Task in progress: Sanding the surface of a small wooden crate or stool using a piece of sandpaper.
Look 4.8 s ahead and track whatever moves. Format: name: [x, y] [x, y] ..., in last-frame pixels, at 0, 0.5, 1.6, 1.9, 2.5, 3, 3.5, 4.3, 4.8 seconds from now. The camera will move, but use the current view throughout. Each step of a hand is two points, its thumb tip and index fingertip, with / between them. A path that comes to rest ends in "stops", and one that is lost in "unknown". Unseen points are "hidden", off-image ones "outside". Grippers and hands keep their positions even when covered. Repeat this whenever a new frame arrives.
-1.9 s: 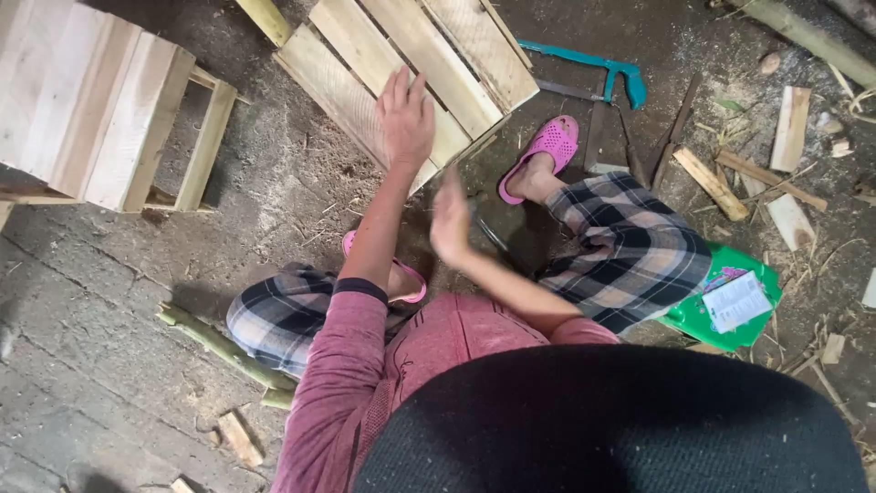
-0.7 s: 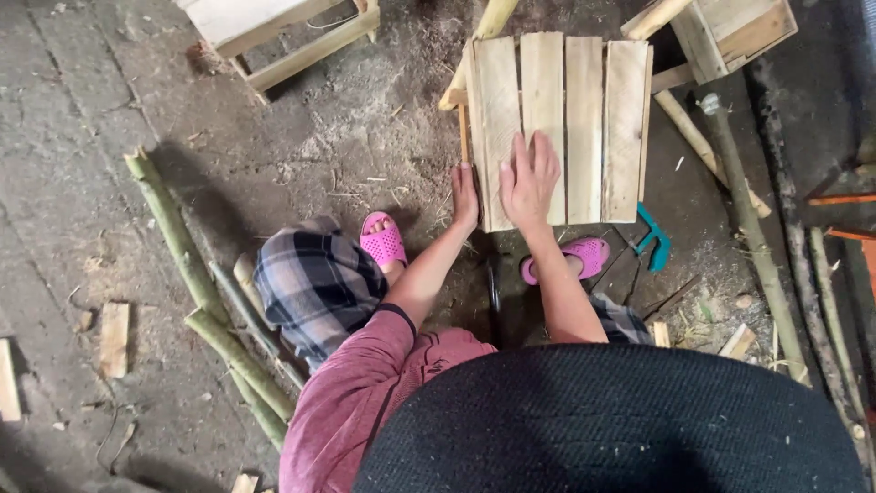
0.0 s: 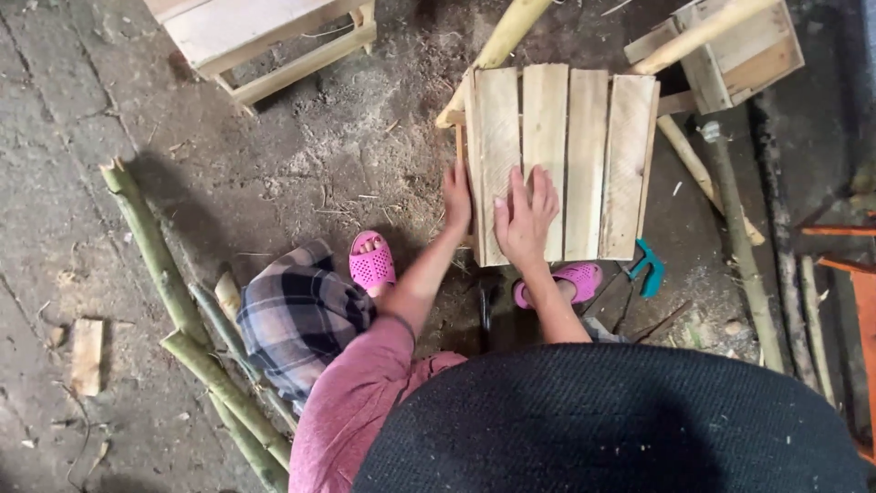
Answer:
reddish-brown piece of sandpaper: [467, 192] [463, 79] [465, 206] [466, 91] [464, 138] [466, 217] [464, 141] [464, 210] [464, 136]
left hand: [463, 159]/[469, 171] [448, 52]/[442, 64] [462, 183]/[465, 183] [451, 69]/[448, 69] [453, 118]/[458, 119] [462, 198]/[465, 196] [455, 116]/[455, 118] [462, 192]/[464, 193] [454, 116]/[451, 113]

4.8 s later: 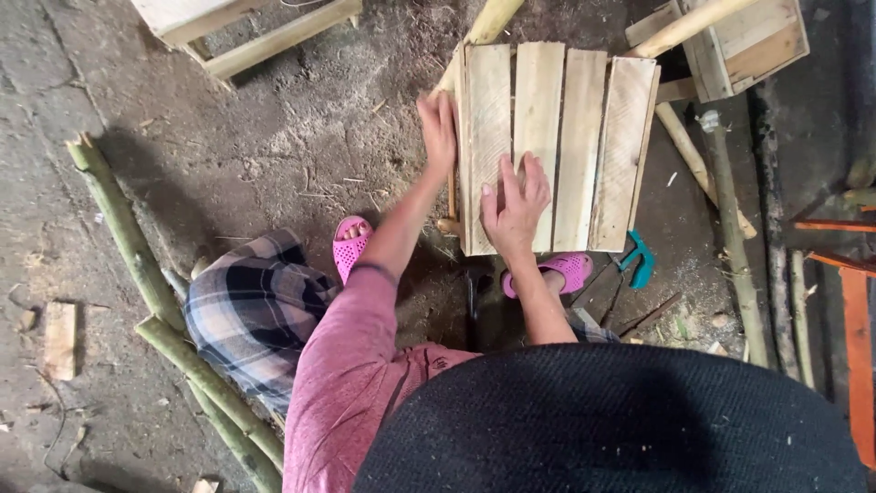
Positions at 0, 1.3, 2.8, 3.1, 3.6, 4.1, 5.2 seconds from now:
reddish-brown piece of sandpaper: [453, 120] [453, 111] [455, 160] [454, 166] [454, 208] [449, 84] [439, 238]
left hand: [443, 99]/[441, 95] [441, 86]/[440, 88] [448, 141]/[450, 140] [449, 147]/[450, 146] [448, 184]/[447, 184] [439, 62]/[436, 63] [425, 213]/[418, 212]

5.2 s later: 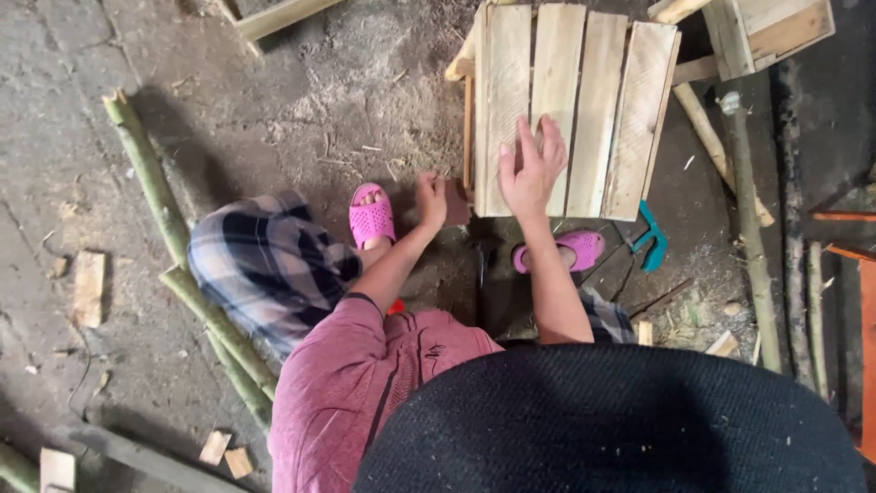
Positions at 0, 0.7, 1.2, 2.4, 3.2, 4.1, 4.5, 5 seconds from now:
reddish-brown piece of sandpaper: [454, 203] [482, 231] [462, 191] [475, 156] [472, 155] [474, 53] [470, 157] [468, 143]
left hand: [441, 176]/[435, 175] [457, 196]/[463, 200] [442, 165]/[451, 171] [472, 135]/[478, 147] [469, 131]/[472, 150] [463, 30]/[474, 49] [467, 133]/[470, 145] [467, 119]/[476, 130]
right hand: [500, 144]/[517, 118] [496, 247]/[494, 256] [525, 179]/[527, 171] [509, 150]/[522, 124] [503, 148]/[517, 125] [506, 144]/[519, 118] stops

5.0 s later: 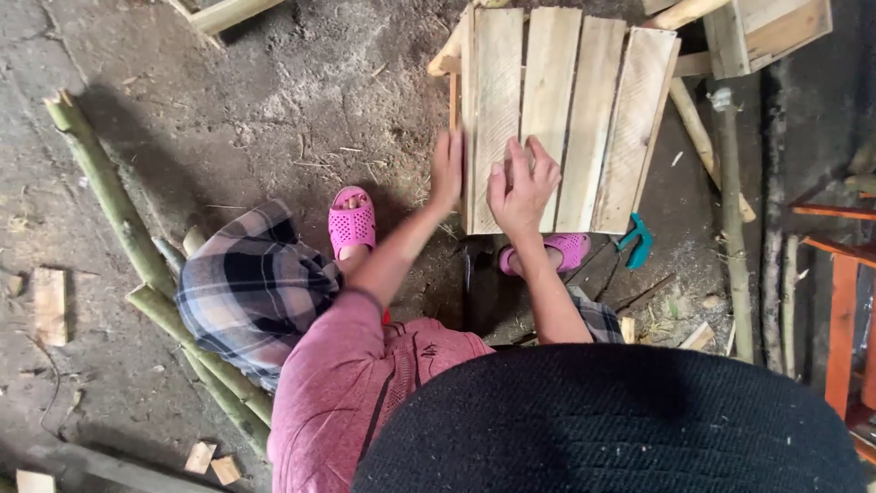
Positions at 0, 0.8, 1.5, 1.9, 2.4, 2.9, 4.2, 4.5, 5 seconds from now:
reddish-brown piece of sandpaper: [460, 156] [455, 178] [477, 60] [473, 185] [463, 135] [486, 27] [459, 211] [507, 199] [512, 221]
left hand: [459, 132]/[468, 142] [458, 153]/[455, 166] [481, 30]/[459, 31] [485, 163]/[465, 165] [476, 105]/[461, 108] outside/[466, 10] [466, 195]/[456, 197] [512, 196]/[503, 186] [504, 214]/[517, 207]
right hand: [498, 163]/[512, 134] [498, 157]/[512, 135] [515, 148]/[523, 136] [510, 150]/[516, 141] [505, 152]/[516, 138] [514, 146]/[524, 133] [506, 164]/[513, 148] [510, 205]/[512, 206] [510, 233]/[545, 191]

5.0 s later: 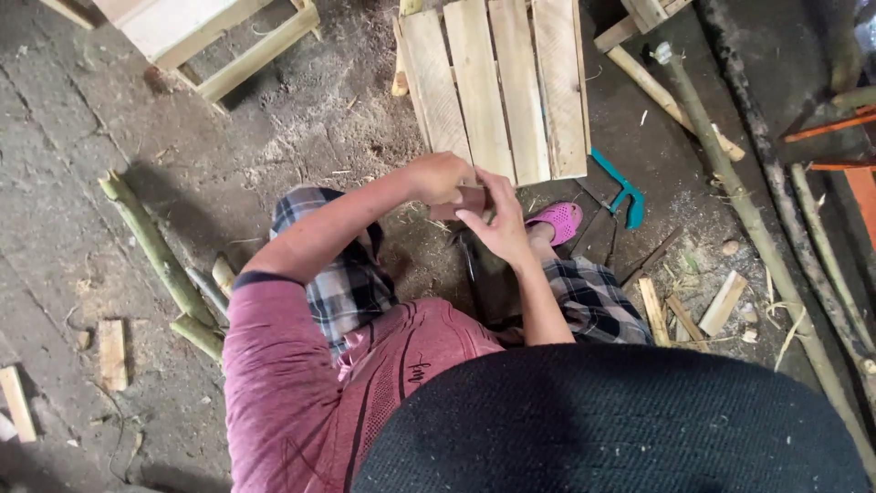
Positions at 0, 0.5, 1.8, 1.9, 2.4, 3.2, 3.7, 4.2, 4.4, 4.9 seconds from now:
reddish-brown piece of sandpaper: [460, 204] [477, 141] [478, 154] [476, 150] [477, 151] [456, 43] [456, 94] [479, 176] [474, 108] [488, 162]
left hand: [455, 201]/[468, 193] [439, 124]/[433, 90] [463, 146]/[465, 131] [461, 146]/[462, 134] [460, 142]/[462, 129] [423, 128]/[440, 96] [428, 143]/[424, 87] [432, 142]/[420, 83] [430, 146]/[421, 89] [434, 138]/[422, 83]
right hand: [456, 213]/[473, 168] [473, 157]/[484, 125] [486, 183]/[482, 140] [485, 178]/[481, 136] [477, 175]/[472, 143] [454, 66]/[449, 33] [457, 111]/[446, 80] [479, 197]/[470, 165] [473, 128]/[460, 98] [484, 180]/[474, 146]

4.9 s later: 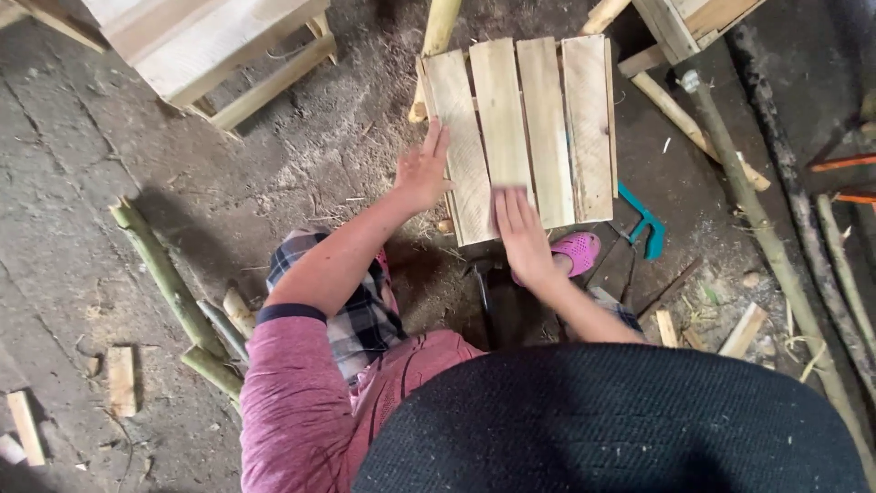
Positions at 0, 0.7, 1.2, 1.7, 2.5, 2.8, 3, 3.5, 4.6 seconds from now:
reddish-brown piece of sandpaper: [509, 208] [488, 188] [526, 117] [544, 208] [553, 208] [577, 135] [577, 60] [547, 181] [496, 111]
left hand: [454, 183]/[442, 127] [454, 182]/[443, 125] [472, 200]/[480, 147] [471, 218]/[485, 153] [470, 222]/[477, 152] [468, 221]/[474, 153] [472, 223]/[477, 148] [468, 228]/[480, 154] [439, 167]/[455, 149]
right hand: [504, 225]/[494, 191] [492, 197]/[478, 167] [532, 142]/[515, 104] [544, 230]/[534, 201] [563, 225]/[550, 199] [575, 146]/[565, 118] [576, 84]/[571, 52] [546, 197]/[536, 167] [491, 121]/[491, 106]

